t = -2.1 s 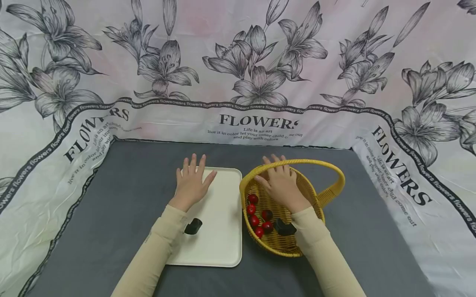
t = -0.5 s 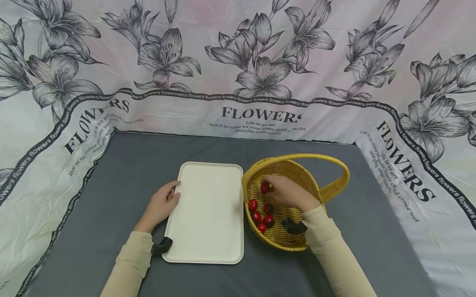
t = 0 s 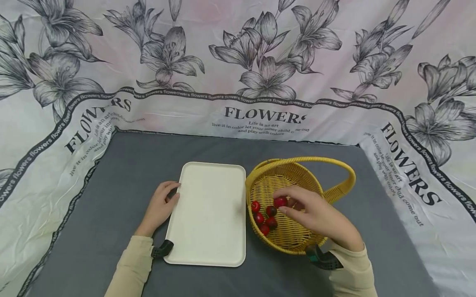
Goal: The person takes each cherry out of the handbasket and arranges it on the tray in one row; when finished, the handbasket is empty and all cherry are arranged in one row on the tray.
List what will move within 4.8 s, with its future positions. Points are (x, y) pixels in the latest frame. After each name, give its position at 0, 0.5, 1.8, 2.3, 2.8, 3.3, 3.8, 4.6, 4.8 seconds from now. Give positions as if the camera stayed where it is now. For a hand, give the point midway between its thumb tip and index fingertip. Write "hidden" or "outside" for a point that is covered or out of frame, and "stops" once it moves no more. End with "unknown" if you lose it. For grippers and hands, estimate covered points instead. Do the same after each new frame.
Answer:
red cherry: (280, 202) (199, 200) (198, 174) stops
red cherry: (271, 210) (271, 210) (271, 210) (271, 210) (271, 210) (270, 209) (269, 208) (295, 199) (289, 198)
left hand: (185, 188) (184, 189) (183, 201) stops
right hand: (276, 203) (203, 198) (202, 171) (202, 172) (262, 209) (270, 207) (272, 210) (293, 199) (287, 198)

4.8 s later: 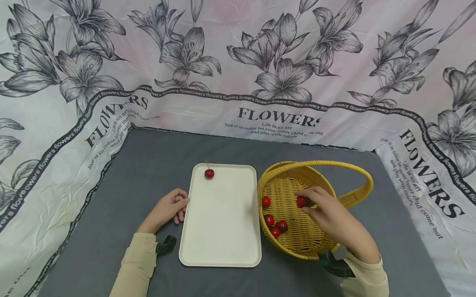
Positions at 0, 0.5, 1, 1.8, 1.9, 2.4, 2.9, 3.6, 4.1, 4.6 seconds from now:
red cherry: (302, 201) (234, 218) (210, 190) stops
red cherry: (282, 226) (282, 226) (282, 226) (282, 226) (282, 226) (282, 226) (281, 224) (279, 220) (283, 216) (281, 209)
right hand: (301, 201) (234, 217) (214, 189) (212, 186) (212, 186) (219, 195) (278, 224) (281, 222) (286, 217) (283, 208)

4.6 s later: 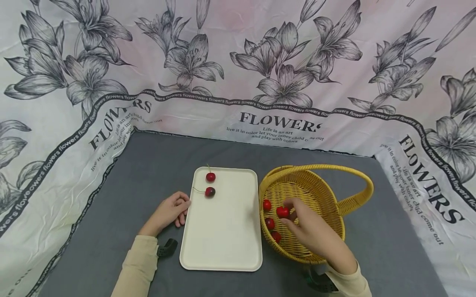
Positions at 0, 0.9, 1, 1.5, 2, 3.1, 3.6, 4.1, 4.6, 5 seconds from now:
red cherry: (283, 212) (220, 205) (215, 204) (209, 205) stops
right hand: (284, 211) (222, 204) (218, 202) (213, 203) (213, 201) (214, 201) (216, 202) (253, 225) (270, 209) (269, 209)

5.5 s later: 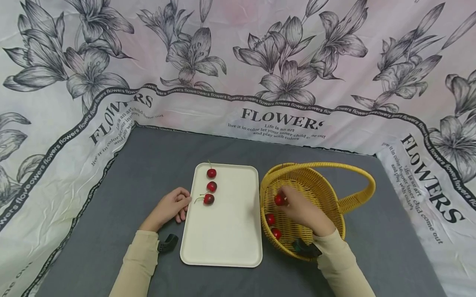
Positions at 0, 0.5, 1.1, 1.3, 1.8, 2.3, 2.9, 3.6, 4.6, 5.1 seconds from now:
red cherry: (280, 200) (264, 213) (211, 213) stops
red cherry: (276, 233) (276, 233) (276, 233) (276, 233) (276, 233) (276, 233) (276, 233) (276, 233) (282, 230) (291, 219)
right hand: (281, 203) (264, 215) (213, 213) (211, 211) (211, 211) (212, 210) (252, 227) (279, 229) (279, 230) (288, 219)

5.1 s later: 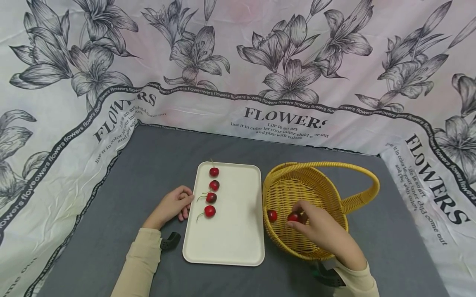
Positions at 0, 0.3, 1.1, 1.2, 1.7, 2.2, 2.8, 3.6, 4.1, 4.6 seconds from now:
red cherry: (294, 219) (279, 225) (211, 225) stops
right hand: (291, 218) (277, 224) (214, 226) (213, 225) (214, 223) (215, 224) (264, 216) (274, 217) (275, 214) (272, 225)

